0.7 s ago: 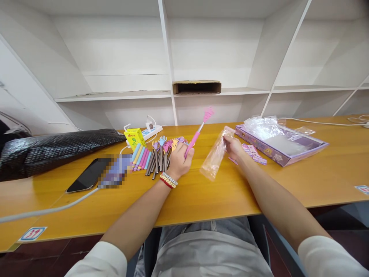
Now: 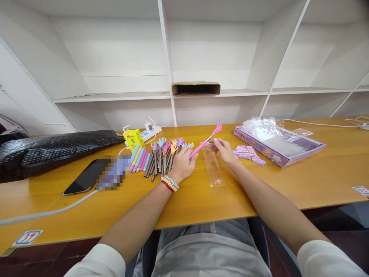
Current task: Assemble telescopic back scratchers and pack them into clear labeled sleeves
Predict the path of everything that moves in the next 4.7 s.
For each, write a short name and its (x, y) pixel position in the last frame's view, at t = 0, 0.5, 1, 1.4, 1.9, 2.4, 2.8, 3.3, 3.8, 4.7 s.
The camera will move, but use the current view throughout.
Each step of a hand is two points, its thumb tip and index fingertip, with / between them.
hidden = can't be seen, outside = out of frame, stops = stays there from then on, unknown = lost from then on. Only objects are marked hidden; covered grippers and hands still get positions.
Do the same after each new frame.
pink telescopic back scratcher: (205, 142) (209, 144) (209, 145) (210, 144) (205, 150) (202, 156) (197, 153) (197, 153) (206, 143) (211, 148)
left hand: (196, 155)/(195, 155) (194, 155)/(197, 150) (197, 155)/(197, 155) (199, 157)/(200, 156) (201, 159)/(198, 166) (194, 148)/(193, 154) (190, 145)/(190, 154) (189, 144)/(189, 153) (201, 152)/(201, 155) (202, 156)/(200, 161)
right hand: (215, 139)/(210, 143) (214, 140)/(212, 143) (210, 146)/(207, 144) (209, 149)/(206, 146) (205, 150)/(203, 153) (204, 155)/(201, 159) (200, 154)/(199, 160) (200, 154)/(201, 161) (204, 149)/(204, 155) (205, 149)/(206, 153)

